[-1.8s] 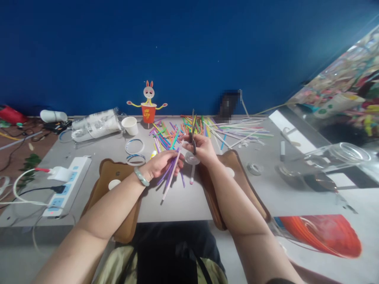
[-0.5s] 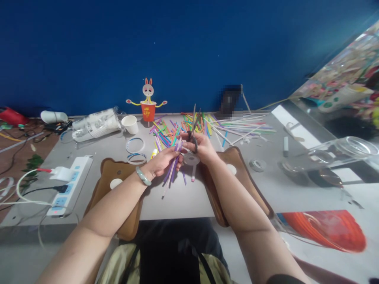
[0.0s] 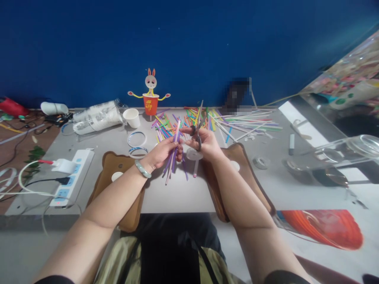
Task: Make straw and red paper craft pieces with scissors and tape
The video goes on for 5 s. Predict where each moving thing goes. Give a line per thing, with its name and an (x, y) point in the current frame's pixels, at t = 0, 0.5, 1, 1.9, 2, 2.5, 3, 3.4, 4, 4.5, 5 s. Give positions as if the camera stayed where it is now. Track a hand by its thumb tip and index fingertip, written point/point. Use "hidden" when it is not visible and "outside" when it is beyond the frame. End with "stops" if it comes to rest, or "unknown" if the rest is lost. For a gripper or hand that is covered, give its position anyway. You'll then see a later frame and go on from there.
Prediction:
bunch of purple and pink straws: (174, 151) (173, 152) (173, 151) (174, 151) (173, 151) (181, 155) (170, 141) (173, 142) (171, 143) (170, 146) (168, 148)
left hand: (181, 142)/(181, 142) (181, 141)/(180, 142) (180, 141)/(180, 142) (182, 141)/(181, 144) (181, 141)/(180, 144) (190, 152)/(191, 157) (177, 135)/(178, 139) (184, 142)/(181, 144) (182, 140)/(178, 144) (182, 137)/(180, 142) (183, 140)/(177, 141)
right hand: (185, 141)/(182, 131) (183, 143)/(180, 133) (184, 142)/(181, 134) (182, 146)/(179, 137) (184, 142)/(182, 134) (185, 136)/(190, 138) (186, 137)/(191, 135) (183, 139)/(189, 137) (185, 141)/(189, 138) (184, 140)/(188, 138) (184, 142)/(186, 140)

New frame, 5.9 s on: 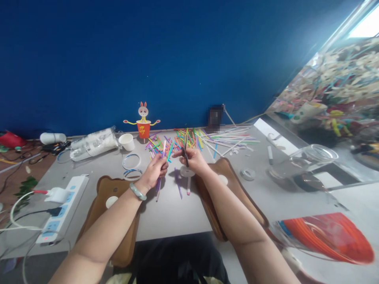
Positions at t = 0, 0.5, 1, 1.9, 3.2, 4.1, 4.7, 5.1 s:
black-handled scissors: (185, 148) (185, 149) (185, 155) (187, 155) (186, 157) (186, 153) stops
bunch of purple and pink straws: (162, 167) (166, 167) (168, 173) (168, 174) (169, 172) (170, 166) (171, 166) (171, 170)
left hand: (169, 157)/(165, 160) (171, 158)/(173, 164) (176, 163)/(176, 170) (177, 163)/(176, 171) (173, 157)/(174, 169) (174, 159)/(173, 167) (174, 162)/(173, 168) (177, 162)/(176, 167)
right hand: (181, 160)/(174, 157) (179, 160)/(172, 155) (175, 164)/(171, 158) stops

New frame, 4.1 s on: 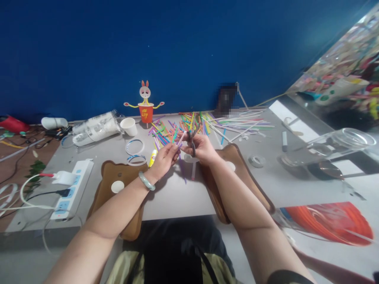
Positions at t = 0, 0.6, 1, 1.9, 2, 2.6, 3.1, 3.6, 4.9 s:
black-handled scissors: (193, 137) (195, 136) (194, 136) (192, 137) (192, 137) (193, 133) (188, 139) (187, 141) (186, 137)

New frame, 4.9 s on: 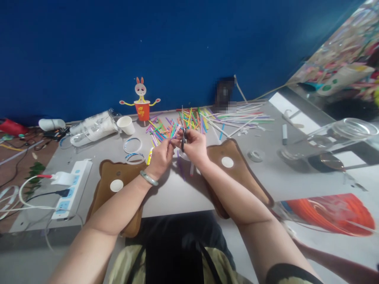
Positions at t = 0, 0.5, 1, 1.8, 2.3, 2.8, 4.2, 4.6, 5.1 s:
black-handled scissors: (183, 133) (186, 132) (185, 133) (189, 131) (191, 132) (199, 125) (191, 127) stops
bunch of purple and pink straws: (171, 144) (172, 144) (170, 143) (173, 139) (176, 138) (178, 141) (172, 153) stops
left hand: (173, 143)/(175, 144) (176, 144)/(177, 148) (173, 141)/(175, 145) (172, 143)/(173, 136) (170, 146)/(173, 133) (179, 146)/(181, 133) (179, 144)/(180, 148) stops
right hand: (171, 141)/(179, 138) (174, 138)/(179, 136) (174, 140)/(179, 137) (175, 137)/(180, 135) (177, 135)/(183, 135) (181, 132)/(186, 131) (177, 142)/(179, 134) stops

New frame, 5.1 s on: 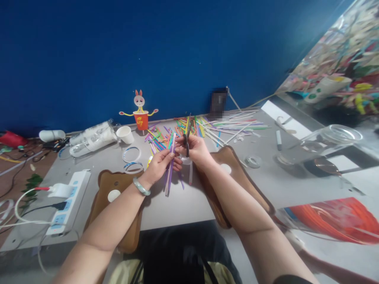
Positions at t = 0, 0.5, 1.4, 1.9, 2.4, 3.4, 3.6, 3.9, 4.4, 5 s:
bunch of purple and pink straws: (171, 163) (169, 163) (172, 148) (171, 154) (169, 165) (168, 157) (168, 159) (168, 157) (168, 151) (170, 150)
white tape roll: (185, 159) (183, 156) (179, 160) (183, 157) (183, 159) (182, 160) (182, 158) (182, 157) (177, 155) (180, 155)
left hand: (177, 153)/(178, 156) (176, 151)/(176, 155) (168, 155)/(170, 145) (172, 152)/(174, 152) (176, 156)/(172, 159) (175, 152)/(173, 155) (175, 153)/(173, 155) (174, 152)/(172, 154) (172, 150)/(171, 154) (167, 156)/(172, 143)

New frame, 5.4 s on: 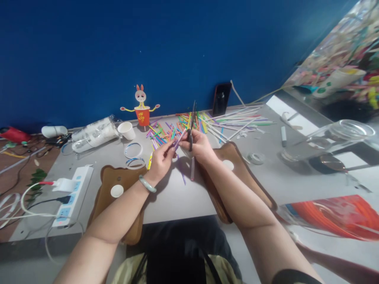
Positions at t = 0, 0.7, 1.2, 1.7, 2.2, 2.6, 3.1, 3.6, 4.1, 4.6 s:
black-handled scissors: (191, 131) (185, 137) (186, 136) (186, 135) (172, 155) (167, 157) stops
bunch of purple and pink straws: (175, 147) (171, 155) (170, 155) (160, 156) (149, 150) (152, 148) (155, 149) (161, 153) (163, 155) (163, 155)
white tape roll: (184, 151) (184, 155) (184, 156) (171, 148) (152, 134) (155, 132) (163, 136) (169, 142) stops
left hand: (175, 149)/(176, 138) (177, 148)/(178, 146) (176, 148)/(176, 143) (165, 141)/(164, 142) (148, 131)/(148, 135) (150, 133)/(150, 134) (153, 134)/(152, 133) (157, 136)/(157, 137) (160, 137)/(159, 138) (160, 138)/(159, 139)
right hand: (178, 143)/(185, 139) (173, 148)/(183, 143) (173, 148)/(182, 143) (174, 141)/(180, 137) (163, 158)/(168, 165) (160, 161)/(165, 169) (158, 160)/(161, 168) (157, 159)/(163, 166) (157, 157)/(166, 166) (155, 156)/(163, 168)

